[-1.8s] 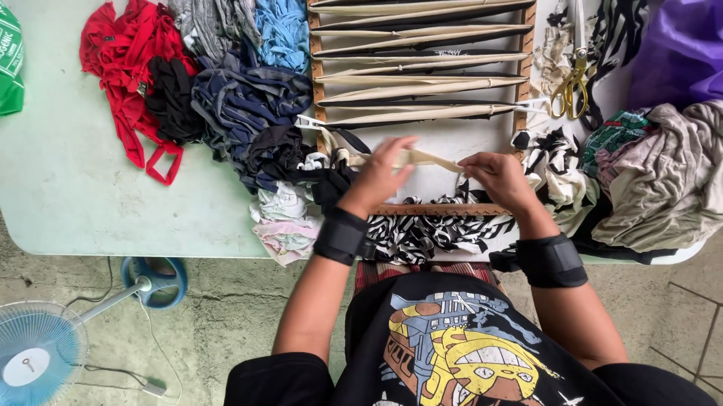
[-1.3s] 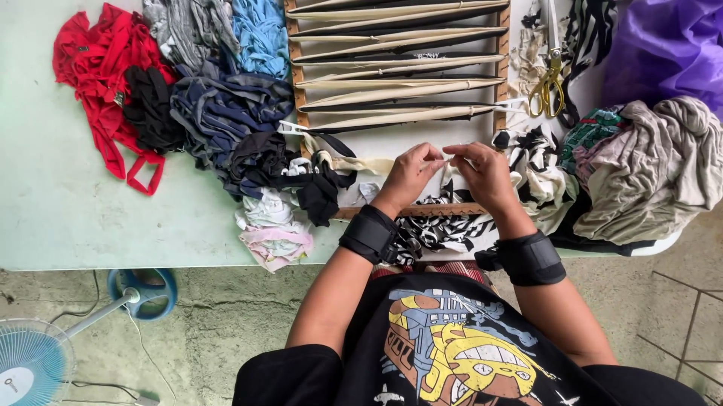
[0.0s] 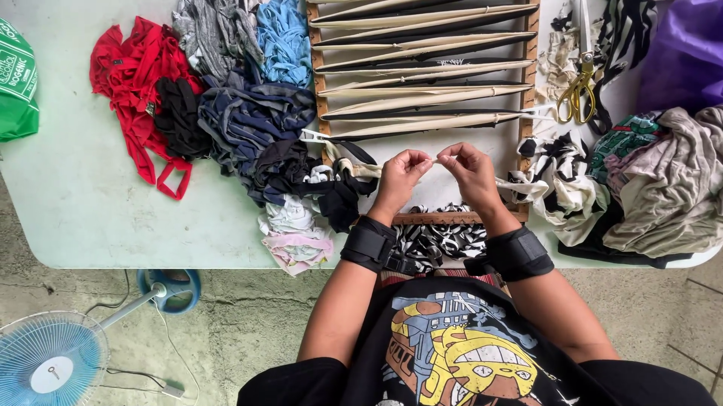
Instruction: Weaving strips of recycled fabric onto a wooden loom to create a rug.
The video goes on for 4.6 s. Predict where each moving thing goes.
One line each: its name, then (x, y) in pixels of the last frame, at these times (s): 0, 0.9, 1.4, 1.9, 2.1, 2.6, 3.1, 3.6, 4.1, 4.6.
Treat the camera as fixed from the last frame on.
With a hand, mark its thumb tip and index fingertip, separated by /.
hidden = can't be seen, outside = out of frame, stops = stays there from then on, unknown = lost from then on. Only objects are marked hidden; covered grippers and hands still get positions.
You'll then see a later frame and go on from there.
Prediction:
cream fabric strip: (435, 161) (426, 164) (423, 166) (424, 168) (432, 167) (433, 171) (425, 173) (425, 170) (422, 162) (424, 162)
left hand: (429, 162)/(429, 160) (418, 160)/(416, 160) (416, 158)/(418, 159) (414, 156)/(417, 155) (425, 164)/(427, 160) (428, 170)/(429, 167) (421, 169)/(418, 168) (423, 170)/(419, 171) (422, 165)/(419, 159) (420, 162)/(423, 166)
right hand: (441, 157)/(441, 156) (430, 171)/(431, 154) (423, 174)/(425, 168) (425, 173)/(431, 171) (433, 158)/(434, 159) (428, 165)/(434, 157) (427, 171)/(428, 169) (427, 165)/(427, 165) stops

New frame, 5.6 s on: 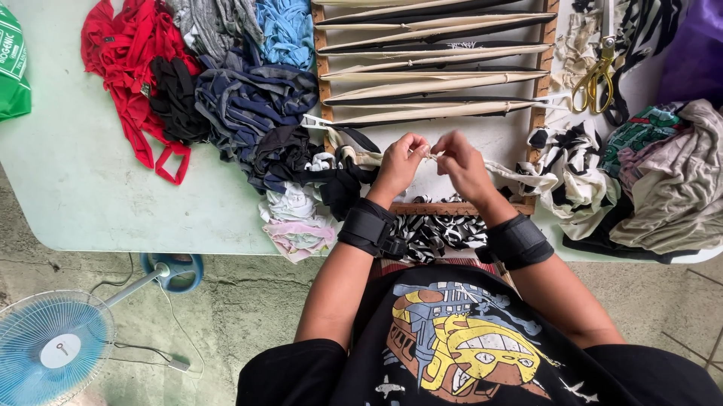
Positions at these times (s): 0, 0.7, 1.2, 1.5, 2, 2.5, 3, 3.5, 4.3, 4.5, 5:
gold-handled scissors: (602, 64) (602, 64) (602, 64) (602, 64) (602, 64) (595, 64) (599, 71) (486, 102) (447, 139) (445, 160) (438, 165)
cream fabric strip: (430, 156) (434, 164) (438, 161) (442, 157) (450, 158) (443, 142) (440, 144) (437, 151) (413, 162) stops
left hand: (426, 144)/(423, 145) (432, 161)/(423, 163) (434, 162)/(439, 159) (438, 160)/(443, 159) (448, 156)/(445, 161) (431, 148)/(424, 145) (421, 148)/(421, 146) (430, 139)/(430, 137) (411, 137)/(411, 136) (406, 133)/(406, 132) (403, 139)/(404, 137)
right hand: (436, 154)/(438, 151) (436, 165)/(437, 171) (441, 163)/(443, 165) (447, 155)/(454, 161) (452, 158)/(460, 167) (569, 111)/(580, 100) (586, 109)/(604, 90) (482, 140)/(487, 106) (449, 167)/(455, 141) (452, 193)/(454, 167) (448, 198)/(445, 172)

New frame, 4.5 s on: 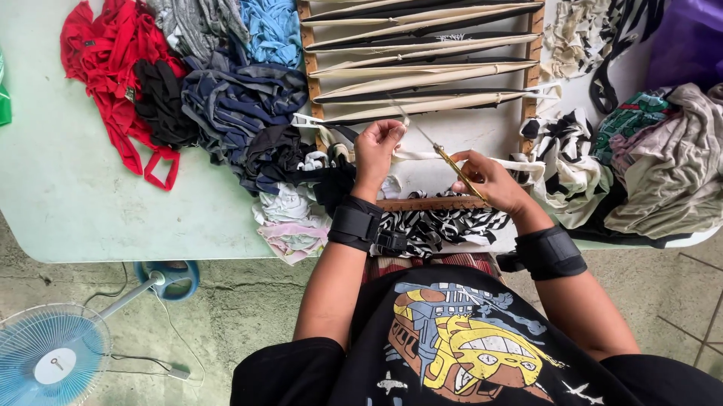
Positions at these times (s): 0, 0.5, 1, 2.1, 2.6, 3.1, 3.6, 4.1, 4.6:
gold-handled scissors: (443, 153) (436, 159) (446, 154) (452, 107) (433, 152) (431, 155) (436, 154) (575, 92) (579, 83)
cream fabric strip: (409, 153) (407, 156) (407, 150) (429, 142) (416, 128) (416, 128) (419, 130) (426, 138) (435, 130)
left hand: (402, 128)/(403, 128) (400, 135)/(401, 133) (394, 140)/(391, 140) (422, 143)/(423, 135) (403, 127)/(401, 122) (403, 128)/(402, 123) (405, 129)/(403, 126) (418, 151)/(407, 113) (424, 128)/(415, 104)
right hand: (451, 187)/(452, 161) (447, 193)/(443, 167) (455, 186)/(452, 167) (441, 148)/(448, 123) (433, 187)/(439, 168) (433, 187)/(437, 172) (438, 188)/(440, 175) (567, 124)/(577, 97) (562, 124)/(580, 95)

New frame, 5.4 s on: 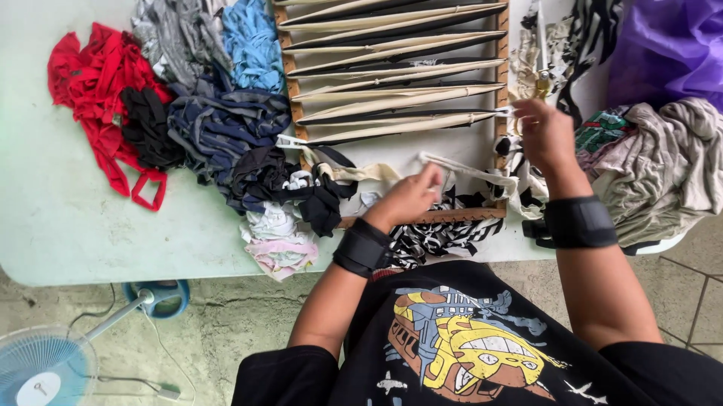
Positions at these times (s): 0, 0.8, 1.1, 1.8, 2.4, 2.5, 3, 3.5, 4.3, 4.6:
cream fabric strip: (429, 160) (430, 158) (431, 147) (398, 153) (394, 120) (405, 132) (391, 151) (403, 139) (417, 148) (438, 141)
black fabric strip: (334, 157) (339, 159) (391, 159) (369, 142) (367, 168) (366, 181) (342, 179) (369, 185) (386, 177) (399, 166)
black fabric bundle: (323, 205) (323, 205) (323, 205) (323, 205) (323, 205) (292, 200) (281, 201) (304, 226) (267, 176) (270, 181)
left hand: (436, 191)/(436, 182) (388, 208)/(388, 186) (433, 186)/(419, 163) (409, 172)/(401, 147) (361, 184)/(358, 183) (354, 188)/(351, 185) (291, 194)/(280, 185) (342, 223)/(316, 224) (293, 199)/(273, 183) (395, 190)/(378, 161)
right hand: (529, 119)/(513, 105) (522, 166)/(511, 171) (519, 178)/(515, 186) (404, 174)/(403, 151) (403, 132)/(403, 115) (406, 136)/(407, 121) (393, 156)/(390, 150) (413, 143)/(409, 140) (427, 153)/(424, 149) (451, 143)/(447, 138)

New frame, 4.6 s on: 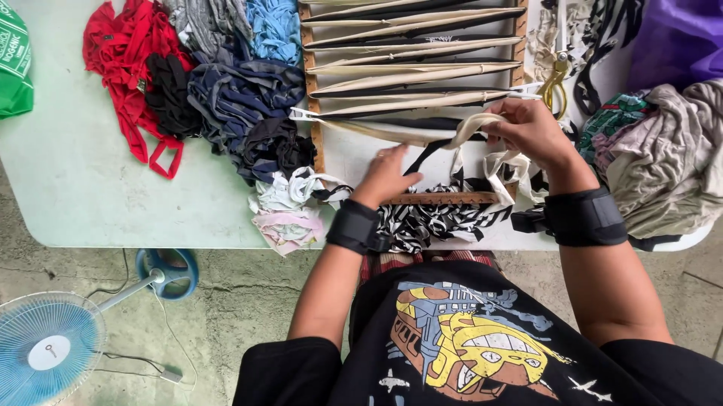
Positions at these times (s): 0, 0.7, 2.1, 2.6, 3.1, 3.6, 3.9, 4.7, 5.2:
cream fabric strip: (472, 124) (433, 165) (402, 141) (427, 135) (477, 133) (500, 137) (501, 134) (507, 135) (507, 142)
black fabric strip: (432, 147) (456, 157) (478, 130) (495, 135) (499, 120) (497, 122) (419, 129) stops
left hand: (421, 175)/(405, 145) (507, 217)/(523, 211) (450, 151)/(446, 154) (473, 140)/(467, 141) (484, 134)/(481, 131) (489, 141)/(486, 136) (490, 141)/(486, 137) (501, 142)/(495, 135) (510, 140)/(508, 139)
right hand: (486, 126)/(482, 122) (499, 158)/(499, 151) (519, 132)/(522, 133) (517, 139)/(522, 136) (520, 142)/(527, 132) (520, 138)/(520, 136) (517, 132)/(522, 130) (522, 133)/(518, 132) (512, 144)/(513, 147)

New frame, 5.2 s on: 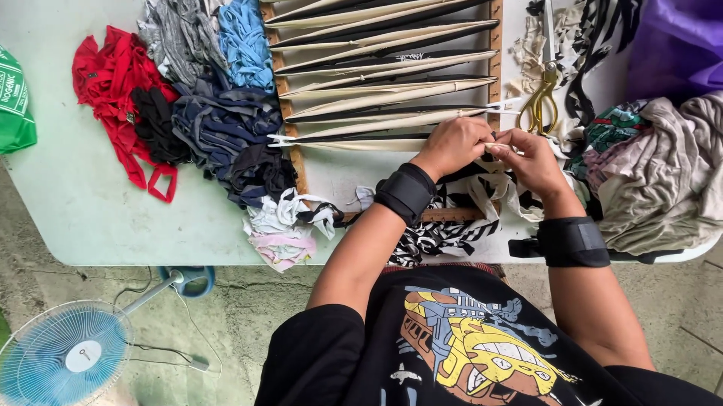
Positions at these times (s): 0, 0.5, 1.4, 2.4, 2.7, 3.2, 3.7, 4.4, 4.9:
cream fabric strip: (488, 147) (492, 139) (490, 143) (498, 146) (497, 151) (479, 154) (424, 148) (428, 144) (421, 144)
black fabric strip: (395, 136) (398, 135) (399, 138) (404, 143) (406, 142) (408, 134) stops
white plastic clip: (504, 106) (504, 106) (504, 106) (504, 106) (504, 106) (504, 106) (511, 114) (536, 131) (525, 135)
left hand: (489, 145)/(488, 144) (486, 141)/(481, 139) (485, 141)/(486, 139) (489, 147)/(486, 143) (486, 146)/(486, 144) (493, 148)/(480, 145) (481, 140)/(478, 146) (479, 152)/(474, 160) (477, 165)/(471, 152)
right hand: (494, 148)/(495, 151) (500, 140)/(503, 143) (489, 148)/(496, 146) (490, 148)/(497, 142) (493, 157)/(500, 158) (476, 171)/(477, 167) (510, 146)/(515, 125) (539, 134)/(534, 129) (524, 151)/(530, 125)

